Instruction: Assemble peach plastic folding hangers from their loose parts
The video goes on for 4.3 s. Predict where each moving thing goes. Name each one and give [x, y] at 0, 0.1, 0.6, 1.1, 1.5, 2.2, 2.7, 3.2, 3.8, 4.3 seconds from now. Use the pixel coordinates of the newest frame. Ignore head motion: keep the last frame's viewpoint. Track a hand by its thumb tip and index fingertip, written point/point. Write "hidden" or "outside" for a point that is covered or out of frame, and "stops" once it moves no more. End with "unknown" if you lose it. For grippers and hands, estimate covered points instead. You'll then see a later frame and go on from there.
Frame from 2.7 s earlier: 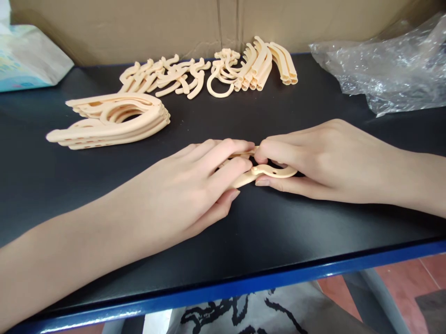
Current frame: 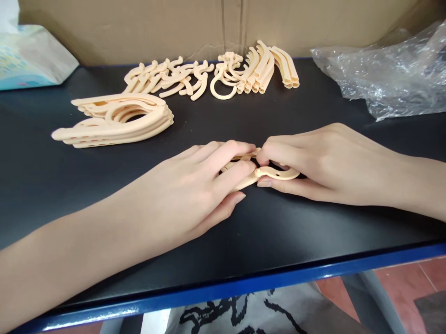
peach folding hanger body with hook: [230, 173] [231, 172] [227, 196] [231, 173] [231, 178] stops
small curved peach hanger clip: [278, 173] [280, 172] [299, 215] [289, 151] [275, 166] [277, 164] [280, 166] [277, 166] stops
left hand: [239, 191]/[251, 179] [239, 192]/[253, 179] [249, 228]/[254, 175] [243, 191]/[252, 179] [243, 196]/[250, 187] [243, 193]/[257, 168] [244, 192]/[264, 162] [245, 194]/[256, 166] [244, 196]/[251, 158] [245, 197]/[252, 158]
right hand: [263, 184]/[276, 174] [264, 187]/[275, 176] [270, 227]/[295, 222] [274, 161]/[273, 167] [262, 173]/[267, 170] [262, 170]/[265, 168] [260, 175]/[272, 168] [261, 179]/[275, 171] [263, 178]/[277, 175] [263, 178]/[277, 175]

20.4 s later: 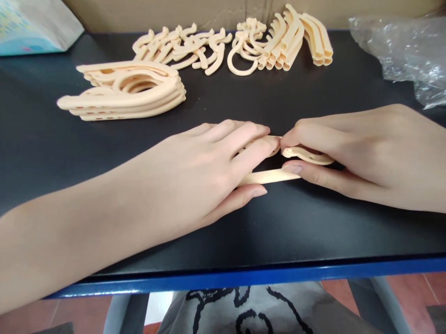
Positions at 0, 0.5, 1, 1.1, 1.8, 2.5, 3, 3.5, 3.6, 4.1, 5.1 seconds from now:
peach folding hanger body with hook: [249, 163] [248, 163] [247, 163] [247, 162] [250, 170] [286, 74] [250, 128] [262, 113] [261, 113] [266, 113] [262, 126]
small curved peach hanger clip: [308, 156] [306, 155] [304, 154] [304, 154] [320, 154] hidden [400, 118] [342, 134] [344, 133] [364, 110] [382, 67]
left hand: [263, 186]/[276, 159] [269, 192]/[273, 168] [256, 183]/[274, 151] [256, 183]/[273, 152] [255, 182]/[289, 159] [276, 84]/[267, 65] unknown
right hand: [294, 168]/[296, 165] [293, 170]/[295, 164] [290, 163]/[301, 165] [291, 160]/[300, 165] [286, 163]/[291, 154] unknown

